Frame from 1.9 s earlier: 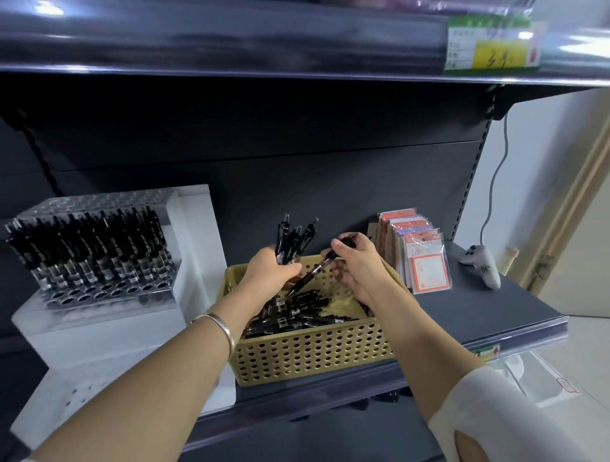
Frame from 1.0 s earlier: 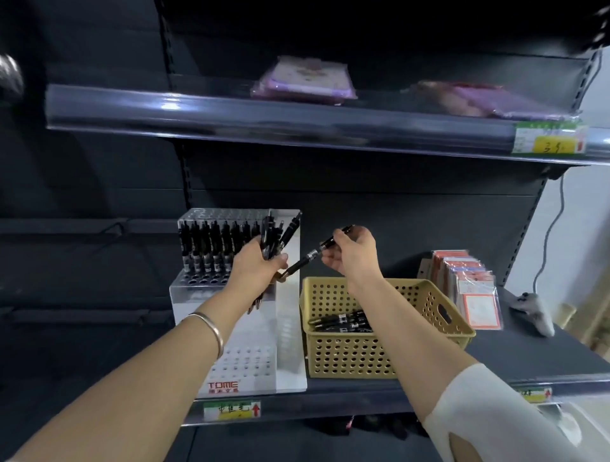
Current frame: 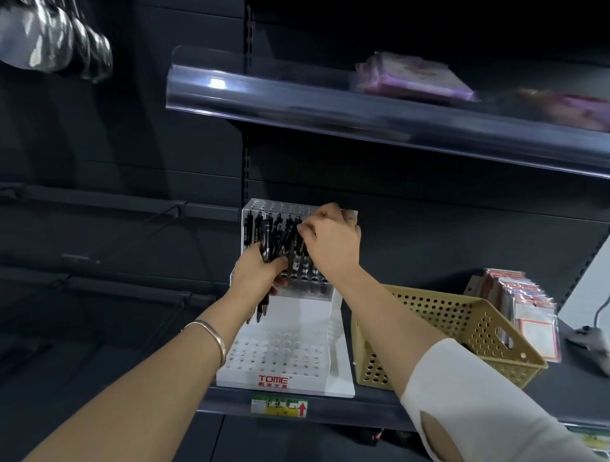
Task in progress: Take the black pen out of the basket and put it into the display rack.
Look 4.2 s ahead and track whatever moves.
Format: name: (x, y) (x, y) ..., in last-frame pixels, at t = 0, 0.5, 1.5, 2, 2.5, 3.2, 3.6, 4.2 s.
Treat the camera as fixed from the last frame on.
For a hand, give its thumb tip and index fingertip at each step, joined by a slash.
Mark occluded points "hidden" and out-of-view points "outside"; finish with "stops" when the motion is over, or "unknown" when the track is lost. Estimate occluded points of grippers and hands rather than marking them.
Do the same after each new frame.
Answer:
bunch of black pens: (270, 251) (260, 249) (276, 259) (273, 263) (247, 257) (250, 259) (251, 259) (256, 257)
black pen: hidden hidden (303, 244) (296, 261) (300, 236) (284, 250) (286, 249) (291, 248)
left hand: (286, 259)/(283, 256) (274, 259)/(272, 256) (296, 258)/(296, 259) (296, 265)/(299, 264) (267, 248)/(259, 252) (268, 256)/(265, 257) (269, 256)/(265, 258) (273, 255)/(269, 259)
right hand: (303, 222)/(304, 223) (294, 220)/(306, 225) (305, 221)/(309, 229) (301, 234)/(298, 231) (310, 216)/(313, 206) (281, 219)/(289, 222) (285, 218)/(298, 219) (284, 224)/(297, 219)

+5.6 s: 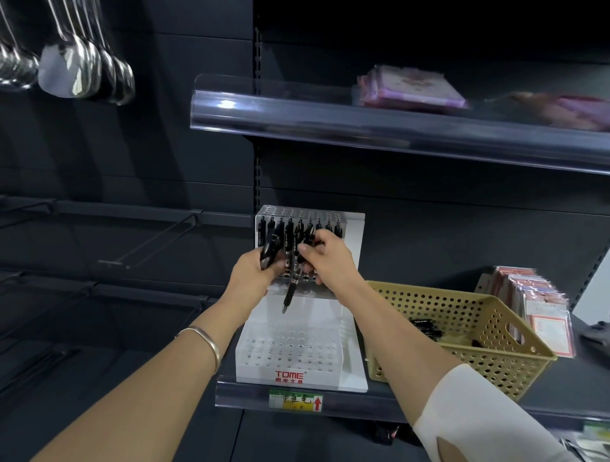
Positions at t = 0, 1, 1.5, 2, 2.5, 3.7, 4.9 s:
bunch of black pens: (271, 251) (255, 246) (257, 252) (258, 254) (262, 254) (268, 266) (256, 241)
black pen: (296, 273) (290, 242) (287, 245) (291, 247) (289, 247) hidden hidden
black pen: hidden hidden hidden hidden hidden (289, 258) (275, 250)
left hand: (283, 259)/(286, 259) (268, 242)/(262, 259) (272, 252)/(263, 266) (272, 254)/(262, 269) (274, 256)/(267, 270) (280, 272)/(286, 278) (268, 249)/(260, 256)
right hand: (301, 242)/(304, 238) (285, 220)/(289, 218) (288, 221)/(293, 220) (291, 219)/(299, 220) (289, 223)/(294, 223) (292, 240)/(293, 241) (268, 225)/(285, 226)

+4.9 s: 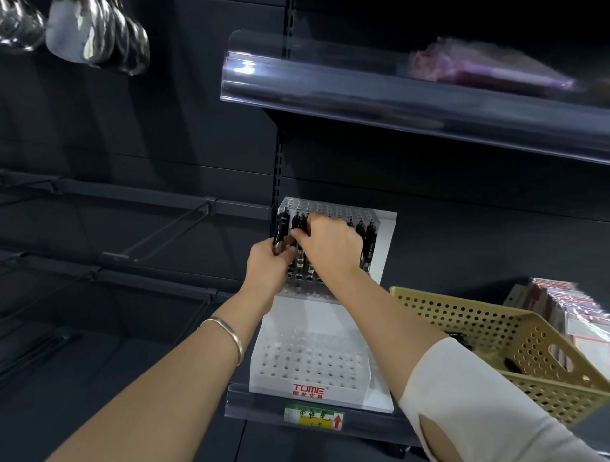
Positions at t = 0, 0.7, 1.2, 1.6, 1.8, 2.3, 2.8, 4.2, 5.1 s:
black pen: hidden hidden (300, 238) (301, 255) (302, 257) (271, 225) (286, 224) hidden hidden
left hand: (292, 248)/(285, 256) (301, 251)/(294, 253) (294, 239)/(303, 254) (294, 245)/(306, 242) (292, 256)/(296, 247) (280, 238)/(279, 236) (292, 234)/(289, 233) (288, 260)/(290, 254) (453, 342)/(456, 331)
right hand: (294, 221)/(312, 223) (306, 228)/(317, 229) (298, 225)/(300, 229) (307, 224)/(309, 230) (308, 227)/(311, 228) (331, 244)/(322, 241) (322, 256)/(313, 256) (300, 227)/(308, 217) (468, 325)/(458, 320)

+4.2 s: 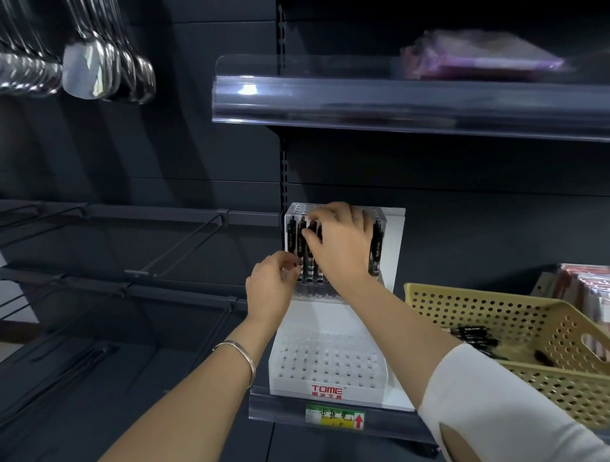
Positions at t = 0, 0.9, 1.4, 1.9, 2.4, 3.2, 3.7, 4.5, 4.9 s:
bunch of black pens: hidden hidden hidden (470, 338) (464, 342) (473, 325) (494, 310) (489, 276) (455, 270)
black pen: hidden hidden hidden hidden hidden hidden hidden (522, 279) (488, 266)
left hand: (297, 265)/(298, 259) (469, 337)/(472, 326) (480, 334)/(477, 318) (466, 339)/(459, 324) (459, 345)/(456, 325) (464, 330)/(460, 324) (514, 324)/(497, 305) (516, 287)/(504, 275) (477, 278)/(474, 273)
right hand: (305, 231)/(313, 221) (486, 318)/(475, 314) (501, 323)/(491, 319) (510, 329)/(503, 331) (514, 332)/(503, 327) (516, 319)/(506, 323) (528, 288)/(523, 287) (528, 261)/(526, 261) (492, 243)/(490, 246)

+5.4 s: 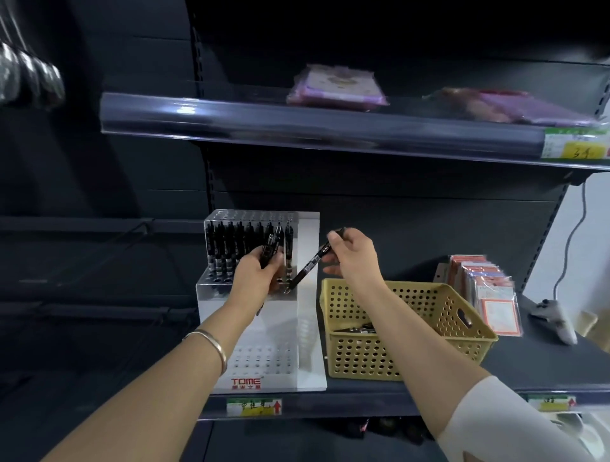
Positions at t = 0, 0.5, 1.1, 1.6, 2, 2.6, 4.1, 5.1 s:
bunch of black pens: (270, 253) (254, 262) (251, 266) (257, 269) (255, 269) (254, 269) (249, 267) (242, 273)
black pen: (315, 261) (295, 251) (287, 251) (289, 254) (289, 257) (286, 253) hidden hidden
left hand: (279, 250)/(282, 250) (265, 256)/(248, 240) (262, 256)/(259, 252) (269, 260)/(269, 259) (267, 257)/(268, 256) (264, 256)/(266, 252) (262, 262)/(265, 263) (256, 264)/(251, 261)
right hand: (333, 232)/(328, 239) (295, 225)/(300, 226) (282, 239)/(298, 252) (287, 241)/(296, 252) (289, 261)/(297, 268) (290, 248)/(301, 258) (284, 231)/(289, 226) (272, 240)/(278, 229)

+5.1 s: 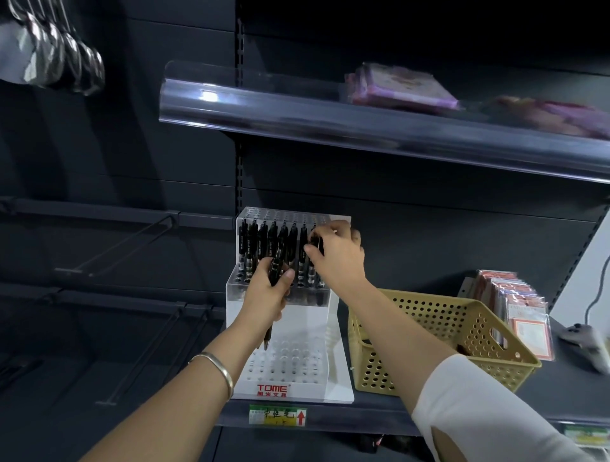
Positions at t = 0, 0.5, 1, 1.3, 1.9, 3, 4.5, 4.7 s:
bunch of black pens: (275, 276) (273, 279) (286, 289) (282, 294) hidden hidden hidden hidden
black pen: hidden hidden (297, 271) (310, 265) (314, 250) (306, 255) hidden hidden
black pen: hidden hidden hidden hidden (267, 267) (265, 275) (293, 255) (291, 258)
left hand: (292, 268)/(284, 263) (290, 269)/(286, 273) (305, 273)/(307, 289) (304, 276)/(307, 281) (284, 263)/(274, 264) (267, 265)/(273, 260) (260, 268)/(267, 259) (259, 267)/(267, 258)
right hand: (308, 244)/(314, 232) (312, 237)/(314, 235) (305, 252)/(303, 252) (321, 241)/(317, 239) (313, 232)/(318, 222) (300, 236)/(303, 232) (293, 231)/(295, 218) (287, 233)/(289, 225)

